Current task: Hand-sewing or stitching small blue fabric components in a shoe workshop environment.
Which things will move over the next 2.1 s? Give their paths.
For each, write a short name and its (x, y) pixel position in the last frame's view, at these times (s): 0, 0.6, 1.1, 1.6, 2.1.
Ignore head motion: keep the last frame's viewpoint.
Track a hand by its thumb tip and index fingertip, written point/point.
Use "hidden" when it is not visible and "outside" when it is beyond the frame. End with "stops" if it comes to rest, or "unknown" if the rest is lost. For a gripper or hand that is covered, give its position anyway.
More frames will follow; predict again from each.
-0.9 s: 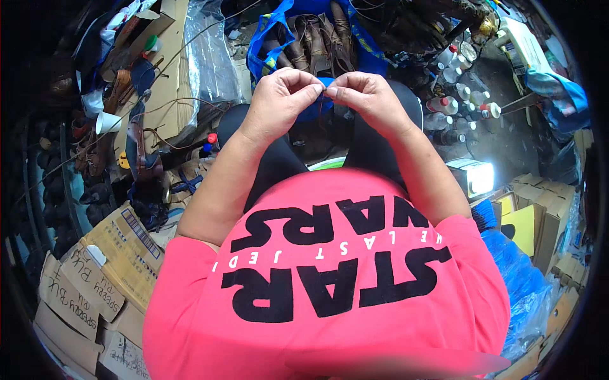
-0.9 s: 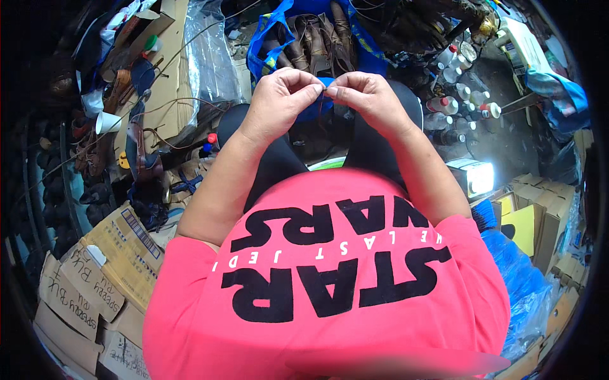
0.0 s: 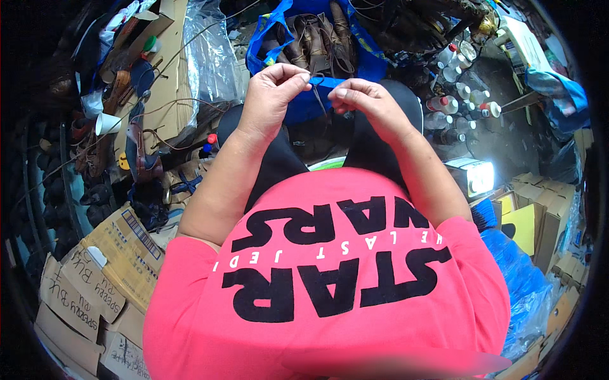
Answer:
short brown leather lace: (318, 96) (303, 95) (328, 86) (332, 84) (329, 78)
left hand: (307, 76)/(309, 74) (294, 71)/(293, 67) (315, 80)/(316, 76) (322, 83)/(324, 80) (318, 74)/(324, 71)
right hand: (342, 90)/(332, 95) (320, 132)/(321, 127) (334, 92)/(324, 96) (337, 90)/(327, 92) (334, 85)/(328, 81)

